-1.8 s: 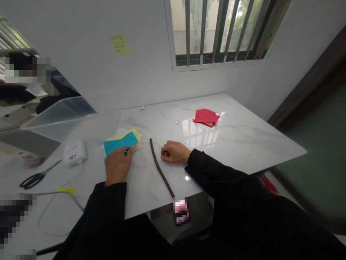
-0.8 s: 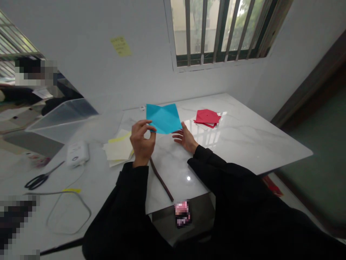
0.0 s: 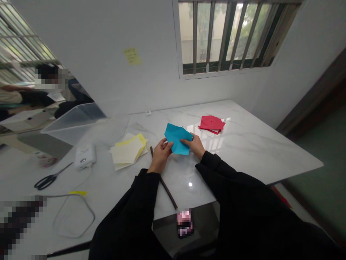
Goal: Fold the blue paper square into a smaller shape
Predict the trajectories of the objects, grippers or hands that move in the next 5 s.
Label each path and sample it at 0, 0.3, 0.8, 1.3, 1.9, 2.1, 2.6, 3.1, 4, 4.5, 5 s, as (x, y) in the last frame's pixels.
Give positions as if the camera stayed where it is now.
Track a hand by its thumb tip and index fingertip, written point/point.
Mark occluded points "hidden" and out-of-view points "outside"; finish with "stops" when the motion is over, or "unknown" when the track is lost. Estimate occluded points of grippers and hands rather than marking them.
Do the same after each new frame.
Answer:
left hand: (174, 142)/(171, 138) (171, 142)/(168, 139) (174, 144)/(172, 141) (174, 145)/(172, 142) (175, 144)/(175, 145) (175, 145)/(175, 145) (176, 145)/(175, 144) (176, 144)/(175, 145) (176, 143)/(176, 144) (178, 150)/(180, 142) (178, 143)/(174, 140)
right hand: (180, 139)/(183, 137) (190, 126)/(179, 137) (178, 141)/(178, 143) (177, 143)/(177, 143) (177, 142)/(178, 143) (177, 142)/(178, 144) (176, 143)/(178, 144) (177, 142)/(178, 144) (176, 143)/(178, 144) (180, 136)/(181, 138) (176, 139)/(177, 142)

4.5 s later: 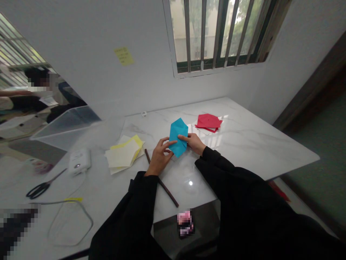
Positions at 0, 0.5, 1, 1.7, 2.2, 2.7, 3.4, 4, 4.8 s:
blue paper square: (178, 137) (174, 135) (172, 136) (171, 138) (174, 134) (176, 132) (172, 140) stops
left hand: (175, 151)/(177, 143) (175, 144)/(171, 141) (172, 142)/(163, 134) (171, 142)/(170, 141) (169, 140)/(169, 143) (173, 142)/(172, 142) (170, 142)/(168, 144) (170, 142)/(170, 140) (172, 143)/(170, 141)
right hand: (177, 136)/(178, 138) (173, 140)/(174, 142) (173, 139)/(175, 142) (173, 141)/(177, 144) (173, 142)/(177, 145) (175, 138)/(178, 142) (180, 129)/(178, 139) (174, 141)/(175, 143) (174, 141)/(176, 143)

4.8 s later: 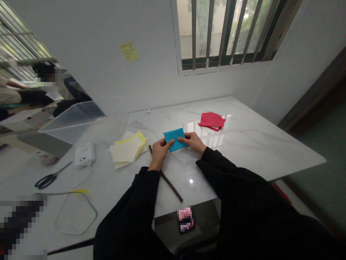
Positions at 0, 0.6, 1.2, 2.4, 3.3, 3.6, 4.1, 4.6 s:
left hand: (174, 140)/(173, 138) (176, 140)/(175, 140) (178, 142)/(177, 142) (176, 141)/(175, 140) (167, 135)/(167, 139) (177, 141)/(176, 141) stops

